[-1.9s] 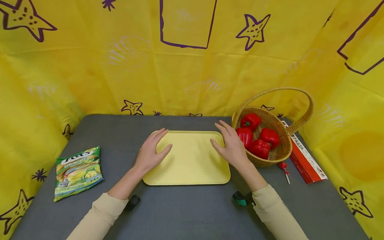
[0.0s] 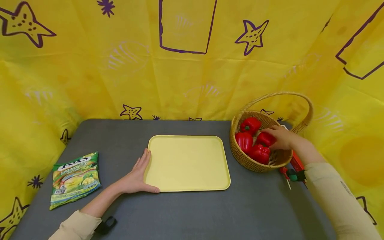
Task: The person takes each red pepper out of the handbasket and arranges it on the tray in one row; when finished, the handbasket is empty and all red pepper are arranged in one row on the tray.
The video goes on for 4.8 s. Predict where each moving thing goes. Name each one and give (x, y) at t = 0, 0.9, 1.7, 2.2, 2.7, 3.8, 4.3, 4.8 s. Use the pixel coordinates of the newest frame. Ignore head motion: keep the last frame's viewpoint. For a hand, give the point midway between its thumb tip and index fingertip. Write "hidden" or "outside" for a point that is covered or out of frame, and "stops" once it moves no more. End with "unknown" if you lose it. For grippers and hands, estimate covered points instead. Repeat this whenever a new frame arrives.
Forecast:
red bell pepper: (266, 139) (264, 138) (267, 131) (262, 129) (256, 132) (209, 147) (192, 150) (178, 153)
right hand: (264, 141) (262, 141) (267, 132) (267, 128) (257, 132) (210, 147) (191, 150) (177, 152)

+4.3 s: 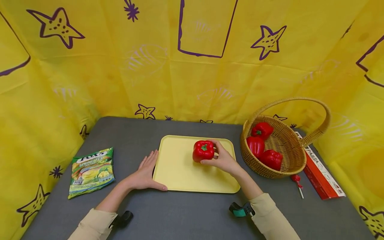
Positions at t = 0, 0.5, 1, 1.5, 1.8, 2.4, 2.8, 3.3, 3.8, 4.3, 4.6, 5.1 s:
red bell pepper: (203, 151) (190, 153) (179, 154) (170, 152) (168, 152) (165, 153) stops
right hand: (202, 151) (188, 153) (177, 153) (168, 152) (166, 152) (164, 153) (167, 152) (179, 151) (199, 149) (212, 145) (224, 142) (243, 140)

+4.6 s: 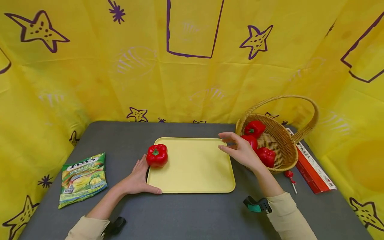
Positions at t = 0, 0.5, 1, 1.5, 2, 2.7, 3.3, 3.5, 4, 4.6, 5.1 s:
right hand: (217, 142) (236, 139) (244, 136) (245, 137) (244, 138) (245, 139) (245, 140) (245, 139) (247, 135) (250, 134) (253, 136)

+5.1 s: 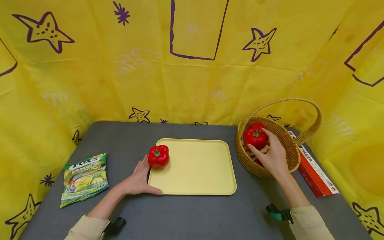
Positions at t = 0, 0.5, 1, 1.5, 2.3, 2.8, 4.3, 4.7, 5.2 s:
red bell pepper: (255, 138) (252, 137) (238, 140) (224, 145) (206, 151) (197, 153) (181, 157) stops
right hand: (255, 138) (252, 138) (237, 141) (223, 146) (204, 151) (196, 152) (180, 157) stops

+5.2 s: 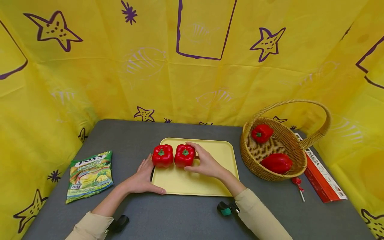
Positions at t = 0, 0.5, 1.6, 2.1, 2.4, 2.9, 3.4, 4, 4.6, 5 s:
red bell pepper: (277, 163) (277, 163) (277, 163) (277, 163) (277, 163) (277, 163) (275, 163) (275, 161) (270, 157) (263, 151)
right hand: (183, 156) (184, 155) (211, 154) (225, 152) (234, 150) (249, 149) (259, 155) (266, 160) (264, 157) (257, 151)

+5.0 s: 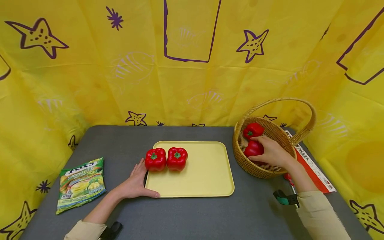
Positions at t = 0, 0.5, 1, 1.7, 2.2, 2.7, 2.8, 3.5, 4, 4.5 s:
red bell pepper: (254, 150) (251, 148) (252, 150) (254, 148) (251, 143) (245, 140) (243, 140) (228, 145) (220, 150) (212, 155)
right hand: (249, 149) (250, 148) (250, 150) (253, 148) (251, 143) (245, 141) (243, 141) (229, 146) (220, 151) (212, 155)

